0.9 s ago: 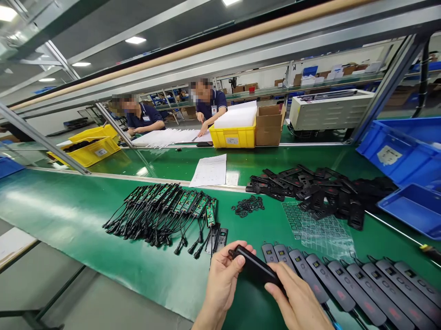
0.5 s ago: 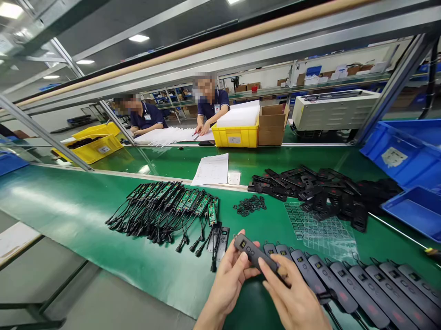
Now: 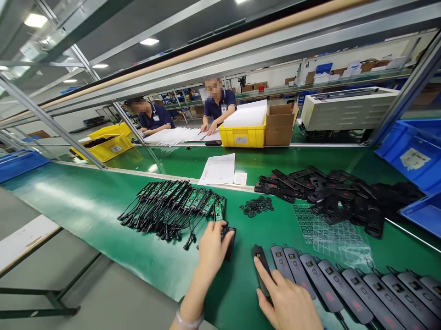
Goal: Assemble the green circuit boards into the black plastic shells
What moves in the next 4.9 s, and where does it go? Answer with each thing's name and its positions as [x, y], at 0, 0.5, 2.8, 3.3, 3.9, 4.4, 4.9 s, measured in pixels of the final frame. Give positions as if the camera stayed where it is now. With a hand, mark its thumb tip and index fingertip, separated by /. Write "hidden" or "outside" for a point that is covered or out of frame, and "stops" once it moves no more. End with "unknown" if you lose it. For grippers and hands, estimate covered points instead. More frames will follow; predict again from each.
green circuit board in shell with cable: [218, 212] [280, 248] [218, 276] [233, 277] [259, 279] stops
black plastic shell cover: [229, 244] hidden [219, 273] [233, 274] [259, 278] stops
green circuit board in shell with cable: hidden [221, 208] [221, 208] [221, 208] [226, 217] [278, 237] [262, 244]
black plastic shell cover: hidden hidden [219, 239] [219, 239] [219, 239] [219, 239] [231, 239]
left hand: [233, 235]/[231, 228] [236, 247]/[238, 242] [238, 267]/[242, 250] [213, 222]/[216, 216] [226, 231]/[219, 228] [217, 225]/[227, 217] [228, 233]/[229, 222]
right hand: [267, 287]/[257, 260] [283, 254]/[265, 243] unknown

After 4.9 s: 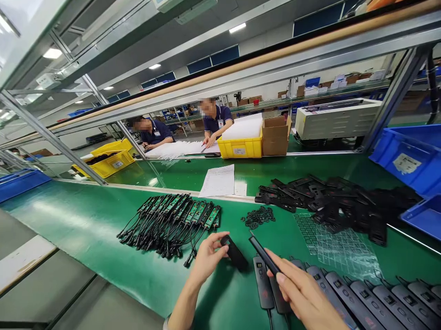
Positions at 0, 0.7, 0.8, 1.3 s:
green circuit board in shell with cable: [265, 257] [258, 273] [254, 275] [257, 272]
black plastic shell cover: [234, 253] [256, 270] [252, 273] [256, 270]
left hand: [230, 247]/[231, 235] [243, 264]/[245, 250] [241, 262]/[243, 252] [239, 262]/[239, 246]
right hand: [276, 272]/[263, 252] [267, 293]/[251, 268] [267, 291]/[253, 267] [271, 284]/[261, 274]

